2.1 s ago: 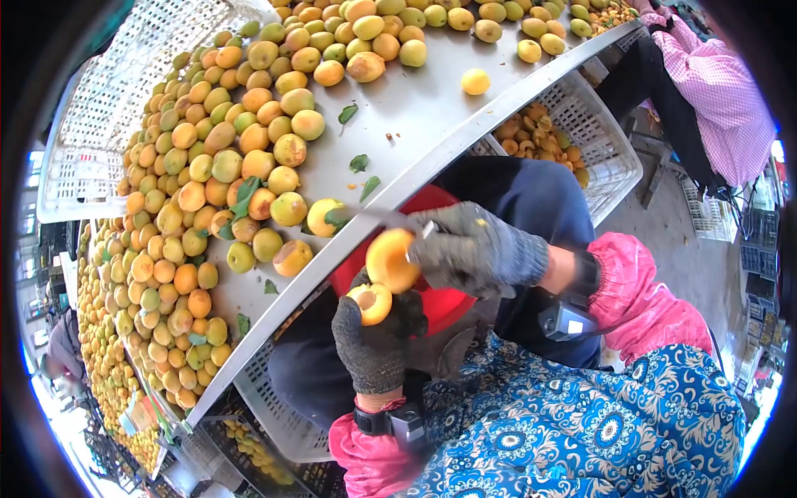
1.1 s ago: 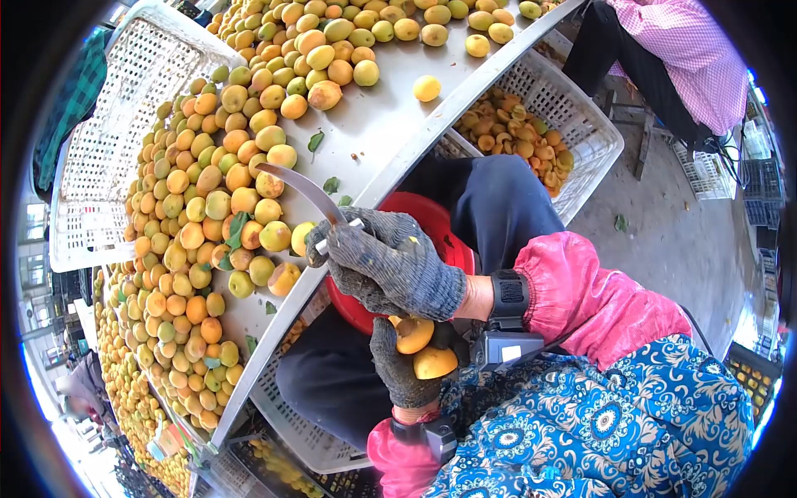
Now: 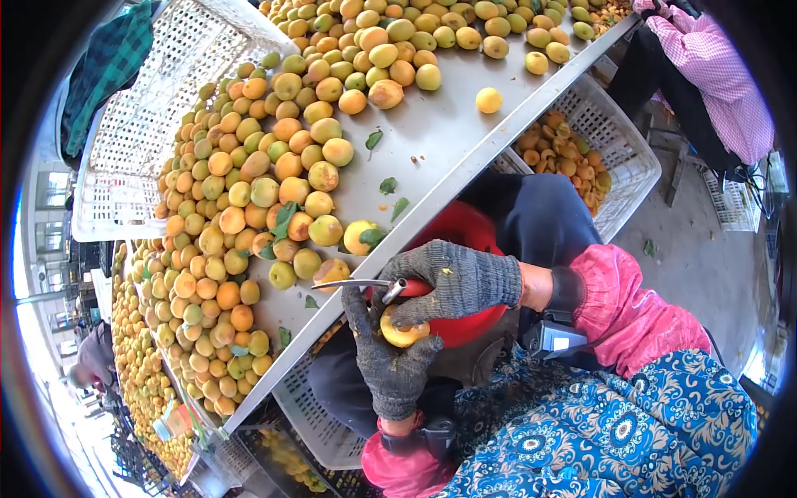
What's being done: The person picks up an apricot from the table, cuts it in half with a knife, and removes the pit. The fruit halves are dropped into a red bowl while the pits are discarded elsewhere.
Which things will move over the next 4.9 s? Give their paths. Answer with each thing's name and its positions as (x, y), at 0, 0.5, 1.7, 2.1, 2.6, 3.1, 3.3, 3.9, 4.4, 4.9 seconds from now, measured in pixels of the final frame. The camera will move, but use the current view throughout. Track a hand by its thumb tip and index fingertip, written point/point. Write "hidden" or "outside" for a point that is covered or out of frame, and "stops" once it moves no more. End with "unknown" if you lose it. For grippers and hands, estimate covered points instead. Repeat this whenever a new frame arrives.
curved knife with red handle: (384, 285) (400, 302) (403, 250) (392, 283) (422, 298) (436, 329) (428, 338) (425, 341) (414, 320) (425, 288)
orange apricot: (403, 327) (419, 341) hidden hidden hidden hidden hidden hidden hidden hidden
yellow apricot: (250, 293) (250, 293) (238, 291) (346, 286) (381, 300) (398, 363) (389, 367) (381, 355) (393, 321) (406, 299)
left hand: (436, 335)/(349, 288) (432, 336)/(375, 287) (248, 292)/(236, 289) (337, 305)/(343, 279) (368, 319)/(369, 274) (411, 377)/(392, 335) (404, 381)/(386, 344) (404, 361)/(374, 330) (411, 320)/(391, 303) (418, 312)/(401, 297)
right hand: (399, 323)/(381, 294) (414, 330)/(400, 306) (409, 278)/(405, 265) (399, 319)/(379, 300) (427, 328)/(390, 302) (460, 349)/(441, 342) (447, 361)/(436, 338) (434, 359)/(407, 327) (428, 340)/(389, 277) (431, 309)/(400, 278)

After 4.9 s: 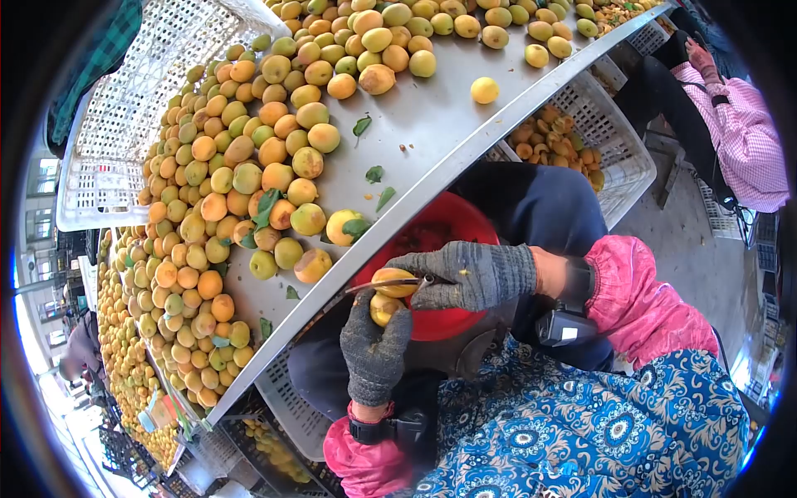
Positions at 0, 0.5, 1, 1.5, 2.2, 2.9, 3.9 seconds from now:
curved knife with red handle: (411, 283) (431, 367) (429, 308) (425, 235) (430, 258) (363, 327) (383, 275)
yellow apricot: (391, 294) (390, 337) (427, 363) (422, 324) (404, 339) (305, 407) hidden
yellow-green apricot: (263, 264) (263, 264) (263, 264) (263, 264) (263, 264) (263, 264) (248, 286)
left hand: (403, 307)/(385, 291) (346, 324)/(393, 307) (394, 336)/(424, 332) (426, 318)/(427, 305) (445, 341)/(391, 302) (335, 401)/(287, 384) (250, 288)/(253, 271)
right hand: (417, 306)/(385, 272) (444, 372)/(399, 331) (434, 348)/(426, 323) (420, 281)/(416, 255) (430, 320)/(430, 302) (374, 377)/(378, 364) (399, 314)/(378, 303)

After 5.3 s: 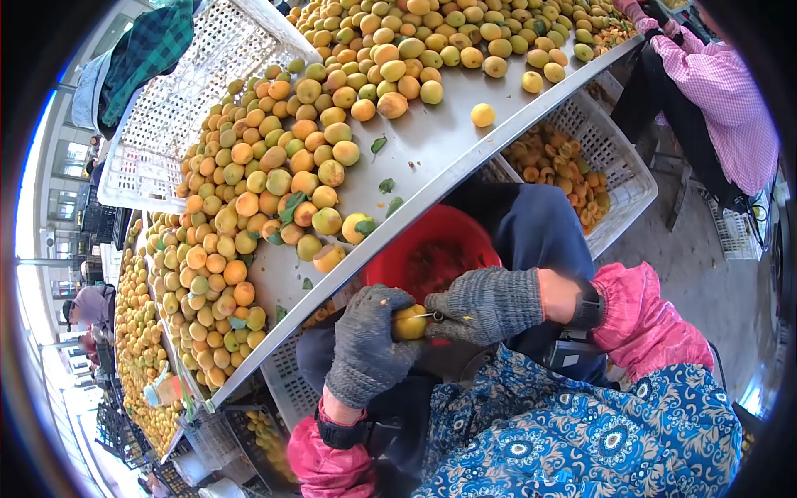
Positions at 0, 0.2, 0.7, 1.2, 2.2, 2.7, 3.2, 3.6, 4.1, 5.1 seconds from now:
curved knife with red handle: (435, 316) (422, 294) (424, 302) (426, 299) (432, 293) (442, 319) (440, 325) (447, 302) (458, 277) (312, 318)
yellow-green apricot: (408, 322) (397, 293) (396, 294) (403, 290) (406, 288) (430, 324) (434, 324) (427, 310) (429, 315) (384, 379)
left hand: (420, 337)/(406, 300) (413, 317)/(388, 279) (416, 298)/(391, 276) (423, 290)/(403, 271) (421, 296)/(400, 276) (403, 315)/(431, 309) (400, 311)/(436, 315) (406, 317)/(427, 315) (387, 325)/(420, 310) (352, 355)/(383, 355)
right hand: (434, 335)/(439, 316) (426, 320)/(434, 300) (426, 318)/(427, 290) (431, 313)/(403, 262) (433, 314)/(418, 264) (447, 346)/(416, 303) (434, 348)/(427, 308) (425, 320)/(423, 303) (447, 272)/(419, 306) (285, 352)/(289, 348)

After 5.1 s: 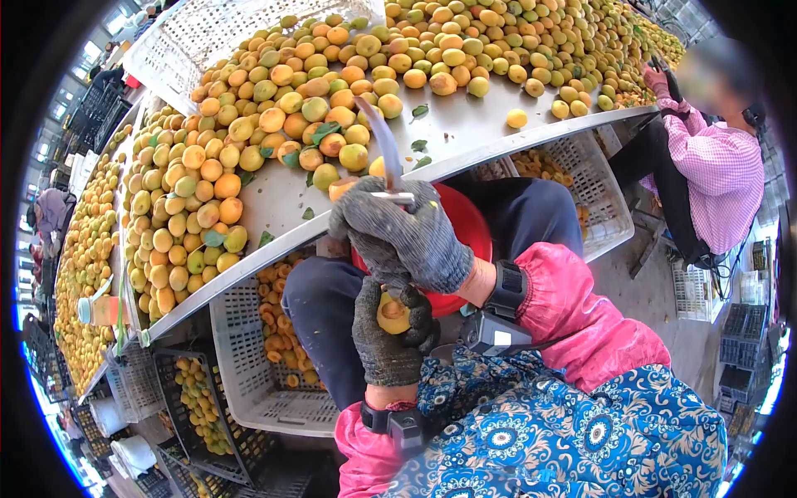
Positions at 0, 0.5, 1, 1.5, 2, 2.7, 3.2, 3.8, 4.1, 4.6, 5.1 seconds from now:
curved knife with red handle: (394, 187) (427, 224) (463, 161) (458, 160) (428, 223) (453, 215) (442, 243) (446, 223) (461, 204) (572, 248) (599, 344)
yellow-green apricot: (395, 314) (417, 302) (432, 276) (435, 267) (410, 235) (413, 257) (287, 285) hidden hidden hidden hidden
orange apricot with brown blemish: (344, 188) (344, 188) (344, 188) (344, 188) (344, 188) (344, 188) (344, 188) (349, 188) (343, 178) (442, 200) (560, 237)
white plastic bucket: hidden hidden hidden hidden hidden hidden hidden hidden hidden (655, 323) (583, 367)
left hand: (364, 281)/(403, 284) (401, 273)/(423, 269) (416, 242)/(442, 254) (407, 225)/(439, 239) (375, 220)/(404, 210) (386, 233)/(416, 228) (271, 260)/(278, 250) (356, 187)/(339, 198) (355, 181)/(341, 173) (484, 179)/(472, 184) (588, 241)/(553, 249)
right hand: (345, 216)/(336, 224) (387, 244)/(385, 219) (434, 159)/(431, 179) (440, 150)/(439, 175) (415, 247)/(410, 217) (438, 242)/(436, 237) (432, 256)/(429, 244) (444, 236)/(444, 231) (456, 214)/(456, 214) (574, 248)/(572, 248) (598, 347)/(598, 342)

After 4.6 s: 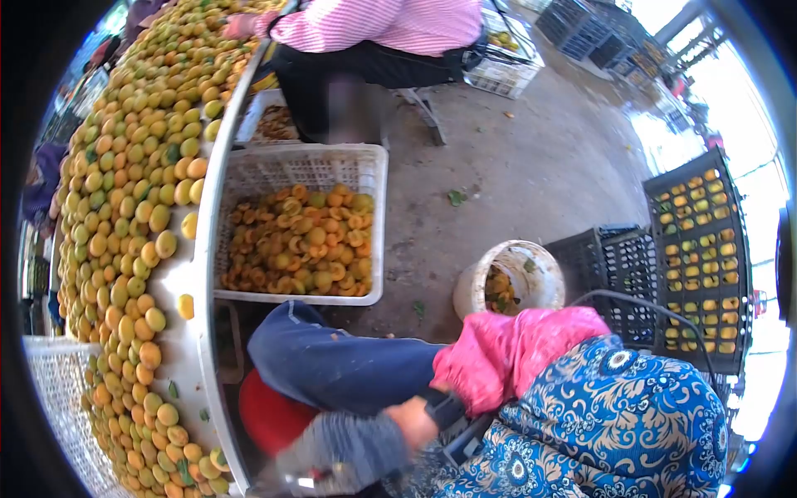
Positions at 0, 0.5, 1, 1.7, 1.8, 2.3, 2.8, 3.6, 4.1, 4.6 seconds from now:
curved knife with red handle: (305, 481) (497, 265) (461, 234) (463, 313) (471, 313) (493, 306) (508, 318) (475, 309) (360, 411) (350, 462)
orange apricot with brown blemish: (246, 495) (299, 466) (376, 397) (439, 309) (449, 307) (514, 304) (500, 299) (436, 342) (322, 448) (314, 493)
white plastic bucket: (508, 289) (512, 292) (487, 273) (467, 254) stops
left hand: (231, 485)/(236, 458) (297, 488)/(310, 454) (398, 408)/(353, 381) (455, 323)/(439, 308) (464, 322)/(450, 308) (525, 322)/(508, 304) (512, 315)/(493, 295) (459, 353)/(417, 322) (328, 463)/(321, 428) outside/(297, 476)
right hand: (306, 483)/(308, 472) (499, 269)/(494, 263) (465, 241)/(459, 234) (475, 314)/(451, 297) (481, 312)/(458, 294) (501, 310)/(491, 298) (512, 316)/(497, 297) (464, 350)/(447, 328) (363, 439)/(356, 424) (361, 476)/(348, 470)

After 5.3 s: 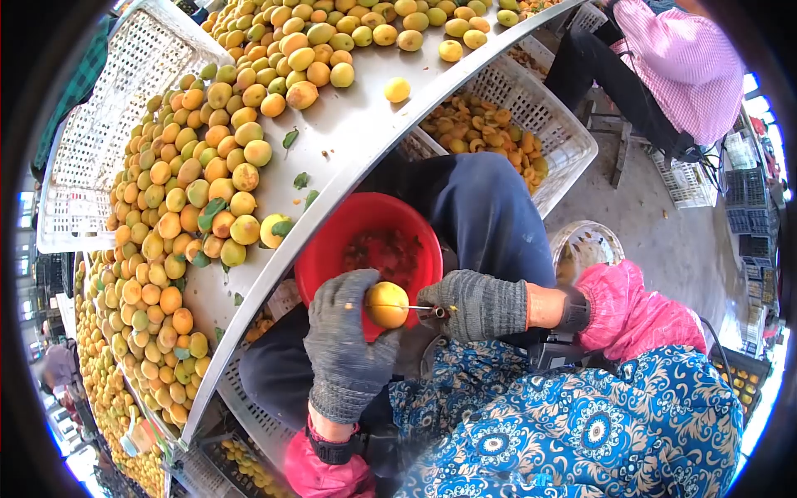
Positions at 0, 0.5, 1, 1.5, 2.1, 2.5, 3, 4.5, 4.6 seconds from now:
curved knife with red handle: (436, 310) (425, 331) (399, 323) (411, 316) (400, 348) (383, 341) (378, 274) (356, 314) (345, 317)
orange apricot with brown blemish: (387, 305) (376, 331) (377, 320) (384, 336) (373, 341) (363, 334) (362, 305) (350, 336) (346, 342)
left hand: (395, 326)/(383, 289) (397, 346)/(367, 281) (384, 337)/(364, 268) (404, 356)/(342, 283) (380, 352)/(369, 329) (341, 322)/(360, 318) (339, 309)/(363, 306) (321, 348)/(335, 334) (311, 348)/(335, 334)
right hand: (438, 329)/(430, 321) (435, 344)/(425, 333) (413, 331)/(412, 320) (404, 353)/(368, 312) (391, 351)/(364, 319) (378, 352)/(347, 318) (347, 288)/(353, 296) (346, 360)/(336, 321) (347, 368)/(330, 324)

